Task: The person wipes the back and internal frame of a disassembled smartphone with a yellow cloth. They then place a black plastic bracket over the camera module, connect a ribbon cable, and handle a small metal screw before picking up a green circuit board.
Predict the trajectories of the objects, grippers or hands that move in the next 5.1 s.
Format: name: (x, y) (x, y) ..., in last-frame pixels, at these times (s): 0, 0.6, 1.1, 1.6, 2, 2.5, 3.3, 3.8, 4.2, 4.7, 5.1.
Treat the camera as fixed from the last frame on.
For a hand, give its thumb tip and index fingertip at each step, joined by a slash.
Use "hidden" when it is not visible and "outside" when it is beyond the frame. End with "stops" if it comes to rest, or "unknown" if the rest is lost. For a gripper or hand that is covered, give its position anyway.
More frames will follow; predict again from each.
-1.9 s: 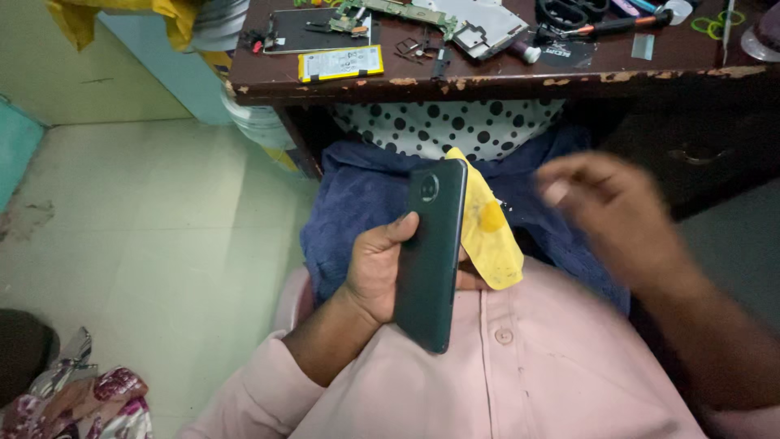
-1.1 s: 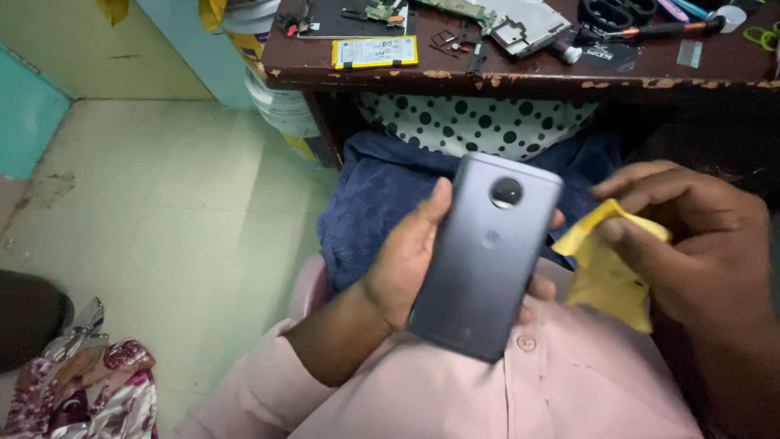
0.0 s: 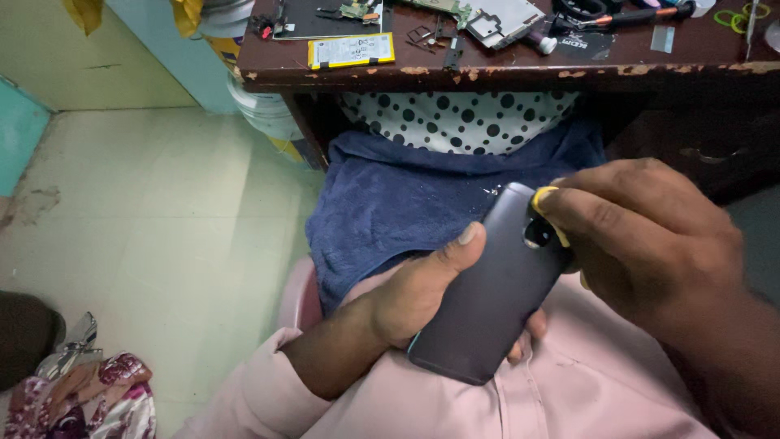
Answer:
dark gray smartphone housing: (490, 287) (486, 288) (490, 284) (483, 269) (504, 275) (492, 278) (485, 283) (486, 289) (503, 310) (482, 312) (462, 247)
yellow cloth: (551, 213) (534, 207) (567, 219) (588, 225) (621, 256) (595, 258) (593, 259) (585, 253) (557, 228) (481, 220) (526, 268)
left hand: (465, 221)/(529, 284) (467, 220)/(530, 286) (464, 211)/(544, 261) (431, 219)/(510, 200) (513, 261)/(496, 177) (503, 269)/(477, 184) (504, 283)/(513, 212) (487, 265)/(512, 205) (488, 241)/(552, 300) (429, 205)/(515, 252) (420, 188)/(480, 207)
right hand: (544, 214)/(544, 195) (530, 216)/(529, 193) (569, 235)/(570, 206) (596, 240)/(593, 215) (611, 215)/(600, 203) (589, 220)/(582, 204) (586, 223)/(579, 210) (578, 224)/(576, 204) (556, 218)/(544, 199) (492, 244)/(478, 211) (529, 266)/(515, 260)

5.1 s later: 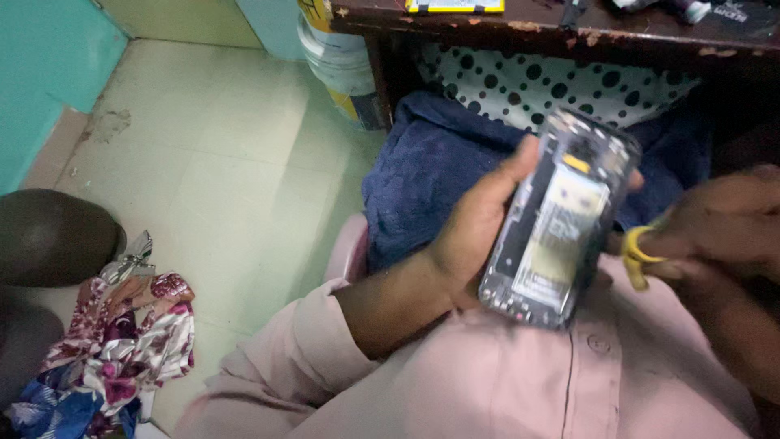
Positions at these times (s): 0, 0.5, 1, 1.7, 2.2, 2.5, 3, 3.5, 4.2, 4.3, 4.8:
dark gray smartphone housing: (559, 219) (567, 180) (553, 180) (536, 183) (564, 198) (519, 170) (518, 161) (500, 159) stops
yellow cloth: (639, 254) (550, 208) (535, 210) (595, 221) (575, 176) (552, 207) (514, 260) (562, 271) (573, 261) (574, 260) (581, 253)
left hand: (520, 147)/(593, 177) (500, 130)/(600, 145) (493, 158)/(555, 107) (463, 133)/(572, 125) (502, 160)/(605, 141) (452, 140)/(539, 96) (447, 131)/(531, 86) (422, 116)/(520, 91) (430, 118)/(522, 98) (429, 118)/(520, 99) (433, 125)/(524, 87)
right hand: (642, 253)/(626, 242) (563, 221)/(564, 189) (541, 247)/(533, 211) (605, 238)/(601, 205) (572, 189)/(590, 168) (547, 236)/(557, 217) (528, 297)/(507, 261) (591, 305)/(576, 273) (561, 299)/(565, 286) (559, 296)/(560, 280) (551, 275)/(561, 229)

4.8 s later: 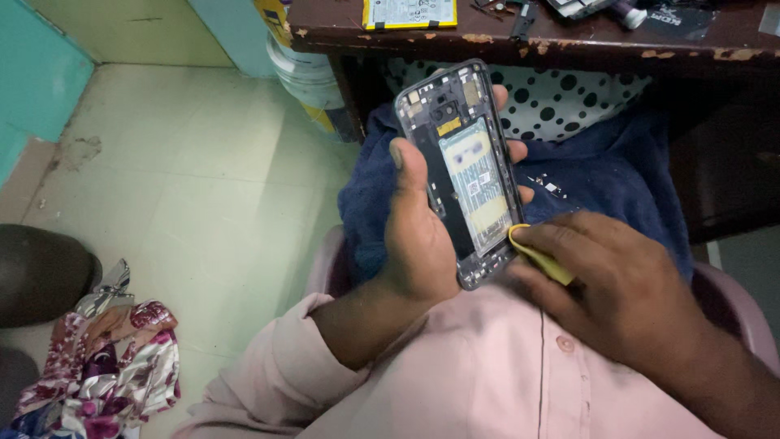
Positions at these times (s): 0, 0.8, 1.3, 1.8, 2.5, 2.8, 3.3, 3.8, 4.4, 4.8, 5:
dark gray smartphone housing: (459, 173) (468, 178) (452, 169) (500, 195) (551, 192) (551, 194) (552, 196) (544, 206) (534, 200) (550, 195) (541, 196)
yellow cloth: (541, 256) (525, 292) (513, 281) (602, 218) outside outside outside stops
left hand: (386, 142)/(474, 101) (428, 227)/(444, 113) (396, 206)/(421, 106) (429, 121)/(532, 112) (499, 141)/(600, 173) (500, 141)/(596, 166) (500, 145)/(595, 173) (482, 155)/(596, 183) (470, 162)/(555, 155) (487, 142)/(589, 169) (482, 147)/(582, 173)
right hand: (517, 279)/(522, 233) (508, 304)/(500, 288) (507, 303)/(483, 272) (627, 197)/(602, 172) outside (757, 17)/outside outside outside outside outside outside

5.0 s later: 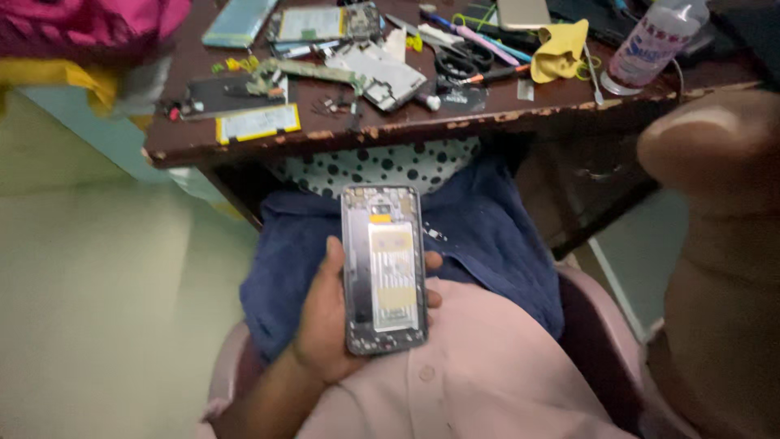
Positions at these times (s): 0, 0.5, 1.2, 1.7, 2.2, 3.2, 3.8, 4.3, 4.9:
dark gray smartphone housing: (385, 268) (386, 274) (370, 260) (373, 272) (368, 273) (353, 278) (380, 263) (385, 274) (385, 275)
black plastic bracket: (355, 118) (355, 118) (355, 118) (355, 118) (355, 118) (369, 83) (456, 224) (425, 251) (447, 249)
left hand: (325, 238)/(415, 241) (332, 237)/(432, 254) (313, 230)/(398, 227) (319, 238)/(397, 231) (313, 242)/(389, 230) (300, 247)/(372, 246) (380, 289)/(380, 239) (376, 294)/(383, 245) (338, 261)/(393, 251)
right hand: (645, 66)/(705, 11) (617, 26)/outside (642, 94)/(673, 61) (484, 144)/(491, 89) (399, 158)/(395, 129) (370, 74)/(374, 75) (462, 240)/(466, 226) (440, 291)/(440, 267) (453, 267)/(458, 252)

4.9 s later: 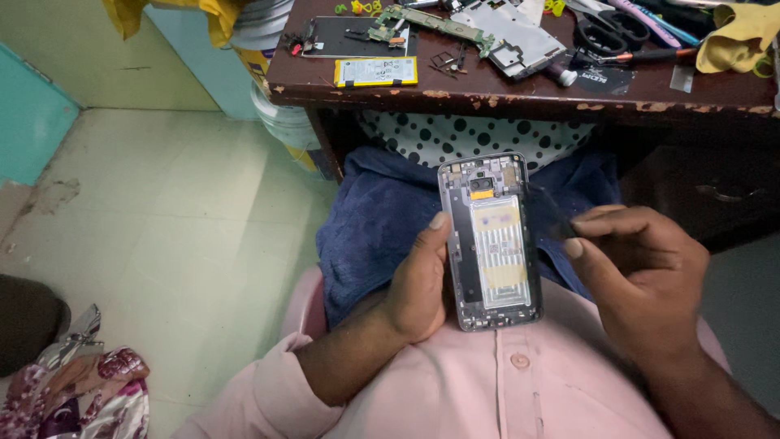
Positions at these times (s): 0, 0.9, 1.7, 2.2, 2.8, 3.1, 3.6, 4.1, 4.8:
dark gray smartphone housing: (490, 241) (511, 237) (503, 237) (508, 249) (502, 254) (505, 257) (533, 264) (517, 301) (529, 301)
black plastic bracket: (561, 228) (554, 220) (504, 104) hidden hidden hidden (491, 85) stops
small thin ribbon cable: hidden hidden hidden hidden hidden (442, 82) (529, 163) (529, 268) (564, 230)
left hand: (446, 218)/(500, 220) (482, 259)/(502, 211) (468, 266)/(490, 210) (454, 271)/(488, 220) (432, 222)/(487, 219) (457, 274)/(496, 228) (481, 256)/(496, 221) (460, 254)/(482, 233) (476, 254)/(486, 241)
right hand: (571, 246)/(582, 230) (583, 240)/(589, 227) (489, 102)/(491, 95) (450, 74)/(463, 67) (456, 77)/(461, 67) (457, 66)/(458, 60) (547, 175)/(543, 178) (550, 278)/(545, 273) (590, 245)/(601, 233)

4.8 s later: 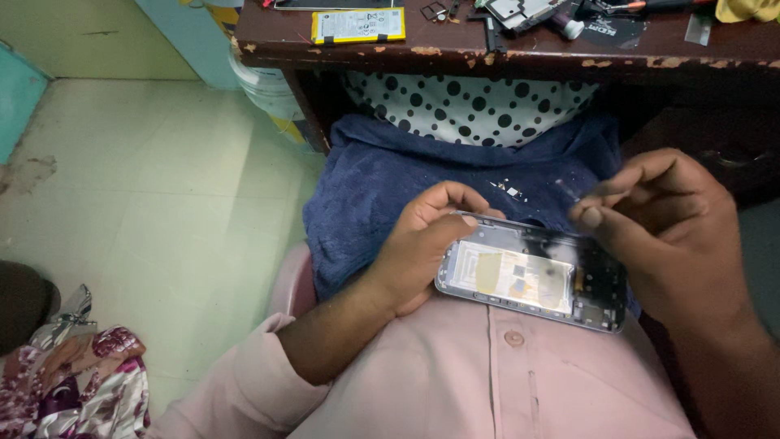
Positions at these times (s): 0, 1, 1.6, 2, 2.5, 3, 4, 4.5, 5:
dark gray smartphone housing: (530, 272) (530, 266) (523, 284) (521, 253) (472, 235) (509, 185) (539, 255) stops
small thin ribbon cable: (570, 195) (612, 165) (565, 189) (515, 222) (520, 223) (539, 220) (514, 232) (513, 232) (497, 222)
left hand: (473, 223)/(484, 208) (458, 220)/(469, 198) (459, 220)/(465, 200) (446, 191)/(462, 160) (449, 186)/(490, 195) (477, 231)/(459, 154) (500, 242)/(502, 228) (504, 244)/(499, 206) (490, 236)/(476, 217)
right hand: (598, 211)/(611, 197) (632, 180)/(624, 175) (578, 197)/(569, 190) (535, 223)/(522, 213) (540, 227)/(528, 220) (567, 229)/(565, 221) (525, 248)/(525, 228) (523, 244)/(530, 231) (510, 237)/(520, 228)

